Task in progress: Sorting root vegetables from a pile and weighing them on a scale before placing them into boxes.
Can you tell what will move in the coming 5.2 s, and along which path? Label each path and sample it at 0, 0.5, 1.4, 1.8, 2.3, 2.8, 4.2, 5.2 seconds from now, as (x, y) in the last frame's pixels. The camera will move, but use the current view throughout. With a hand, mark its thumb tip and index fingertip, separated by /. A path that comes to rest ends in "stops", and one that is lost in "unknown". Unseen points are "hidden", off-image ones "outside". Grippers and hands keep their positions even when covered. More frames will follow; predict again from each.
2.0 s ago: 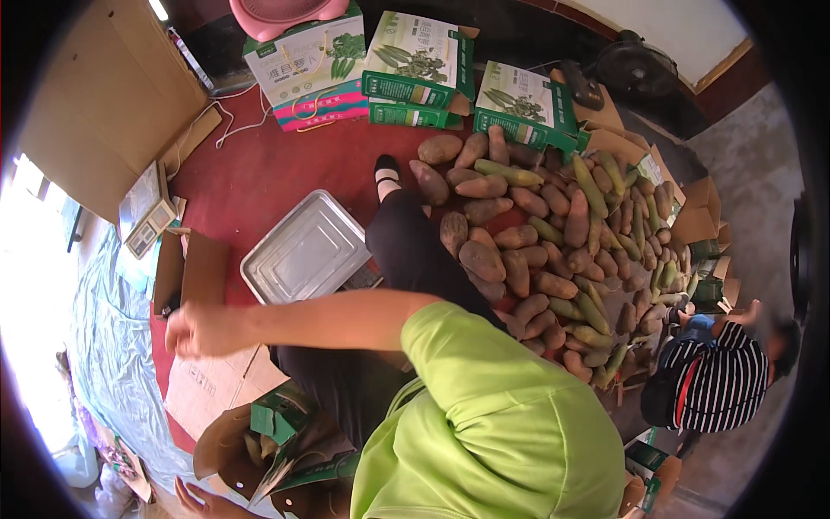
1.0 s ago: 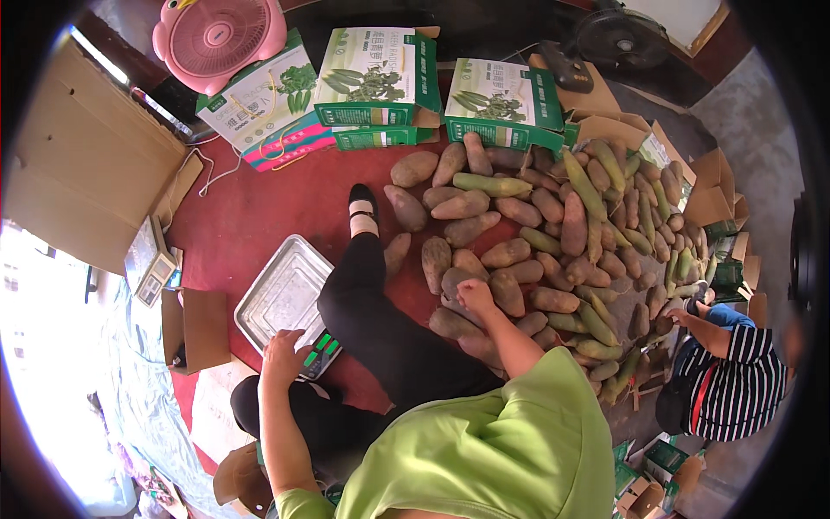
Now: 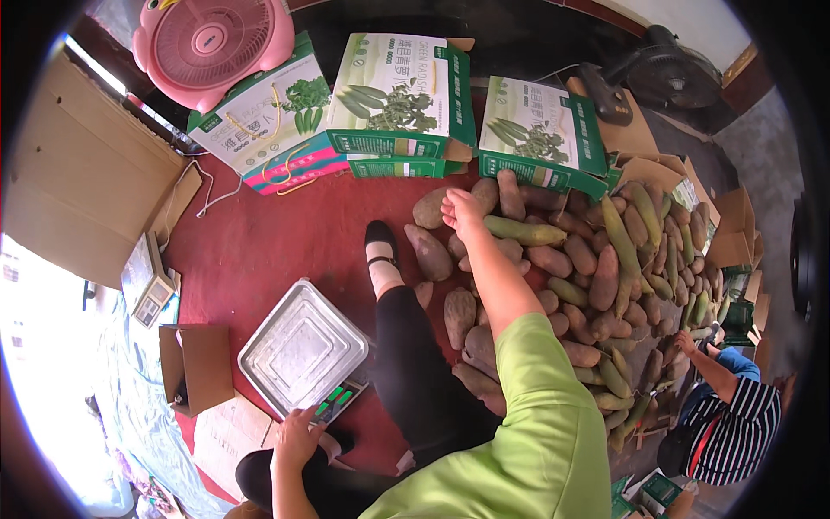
green and white cardboard box: (401, 96) (399, 97) (457, 163) (538, 218) (520, 244) (199, 334) (254, 370) (255, 368)
left hand: (323, 428)/(316, 408) (326, 428)/(320, 410) (323, 438)/(314, 418) (320, 438)/(311, 418) (315, 436)/(304, 416) (270, 432)/(236, 412) (257, 453)/(250, 429) (262, 452)/(250, 427)
right hand: (448, 191)/(447, 191) (461, 126)/(456, 136) (510, 198)/(516, 197) (580, 216)/(587, 221) (598, 195)/(611, 202) (267, 331)/(273, 321) (464, 323)/(460, 318) (528, 340)/(530, 317)

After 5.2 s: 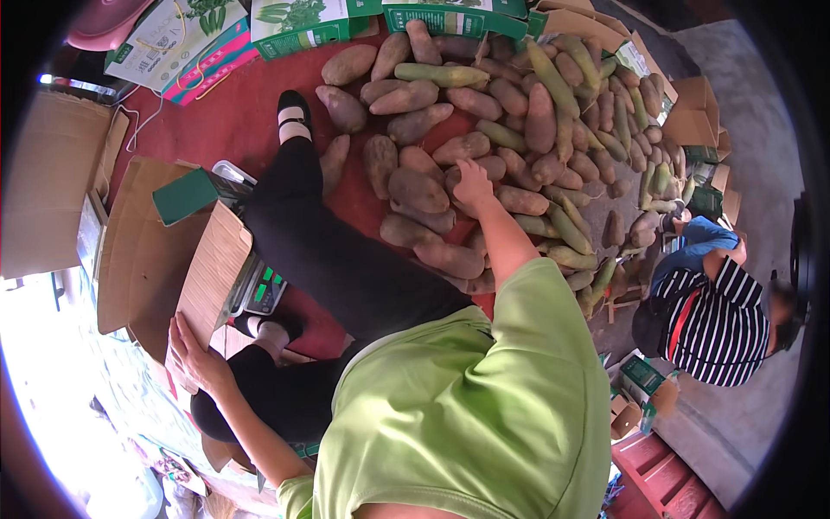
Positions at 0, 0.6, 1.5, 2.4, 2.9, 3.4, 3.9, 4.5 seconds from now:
green and white cardboard box: (179, 257) (182, 260) (183, 258) (184, 264) (171, 269) (172, 283) (171, 267) (179, 255)
reddish-brown radish: (488, 167) (488, 167) (475, 171) (481, 175) (470, 133) (130, 285) hidden hidden
dusky brown radish: (463, 191) (466, 201) (474, 212) stops
right hand: (461, 184)/(459, 161) (459, 210)/(464, 178) (497, 177)/(492, 157) (499, 185)/(495, 159) (483, 149)/(490, 132) (169, 273)/(154, 239) (198, 253)/(190, 245) (407, 168)/(404, 165)

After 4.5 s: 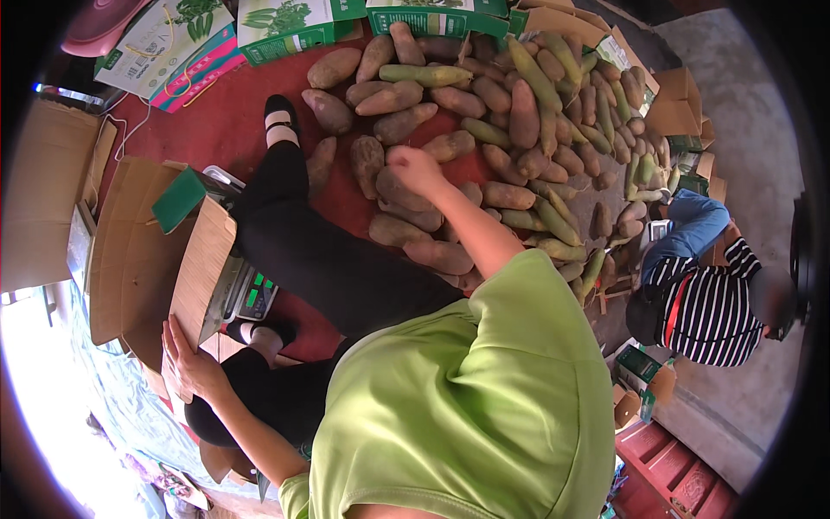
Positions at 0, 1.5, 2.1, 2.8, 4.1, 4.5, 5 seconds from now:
green and white cardboard box: (169, 259) (169, 250) (170, 250) (162, 277) (172, 257) (169, 260) (172, 254)
tan-brown radish: (449, 147) (450, 146) (466, 152) (228, 118) hidden hidden hidden
right hand: (393, 166)/(390, 163) (430, 156)/(424, 144) (454, 162)/(466, 141) (236, 131)/(237, 64) (412, 179)/(412, 175) (399, 150)/(399, 144) (361, 111)/(360, 100)

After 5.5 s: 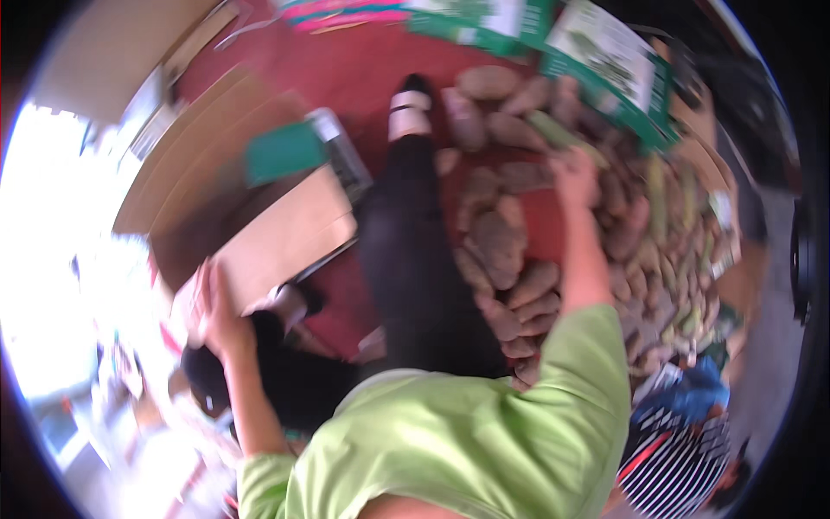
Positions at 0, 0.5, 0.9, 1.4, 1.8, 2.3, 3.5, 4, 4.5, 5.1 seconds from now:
green and white cardboard box: (244, 195) (226, 214) (225, 200) (233, 196) (245, 187) (243, 183) (243, 191) (228, 192) (226, 206) (231, 186)
plump pinkish-brown radish: (568, 169) (524, 138) (198, 204) (245, 218) (245, 218) (245, 218) (245, 218) (245, 218) (245, 218) hidden
long green radish: (558, 134) (558, 134) (558, 134) (558, 134) (558, 134) (558, 134) (561, 153) (551, 188) (560, 180) (197, 207)
right hand: (556, 167)/(571, 150) (560, 151)/(581, 112) (180, 200)/(179, 162) (222, 164)/(220, 150) (515, 211)/(515, 206) (537, 230)/(539, 227) (567, 179)/(583, 167) (552, 211)/(559, 210) (582, 214)/(577, 203) (202, 237)/(225, 194)

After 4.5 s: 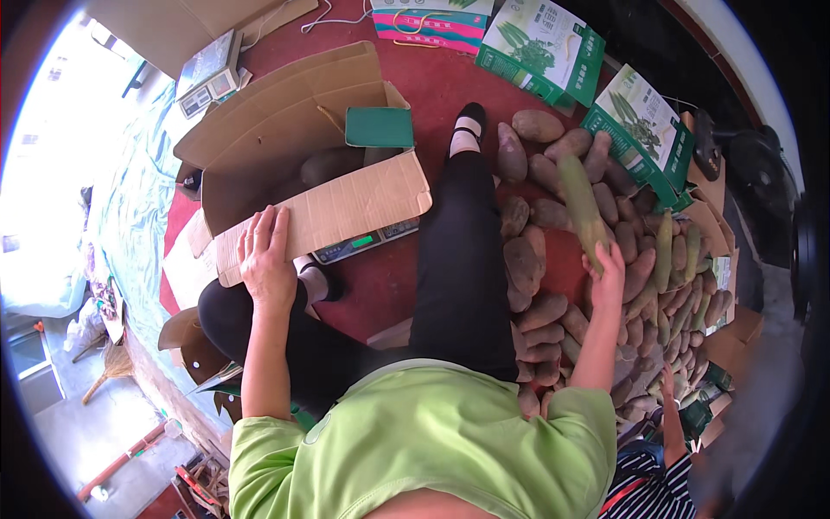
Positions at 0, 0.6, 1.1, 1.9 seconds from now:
green and white cardboard box: (301, 162) (309, 147) (315, 153) (317, 154)
long green radish: (585, 214) (275, 157) hidden hidden
right hand: (600, 243)/(597, 235) (284, 174)/(310, 148) (436, 142)/(433, 133) (551, 289)/(552, 287)

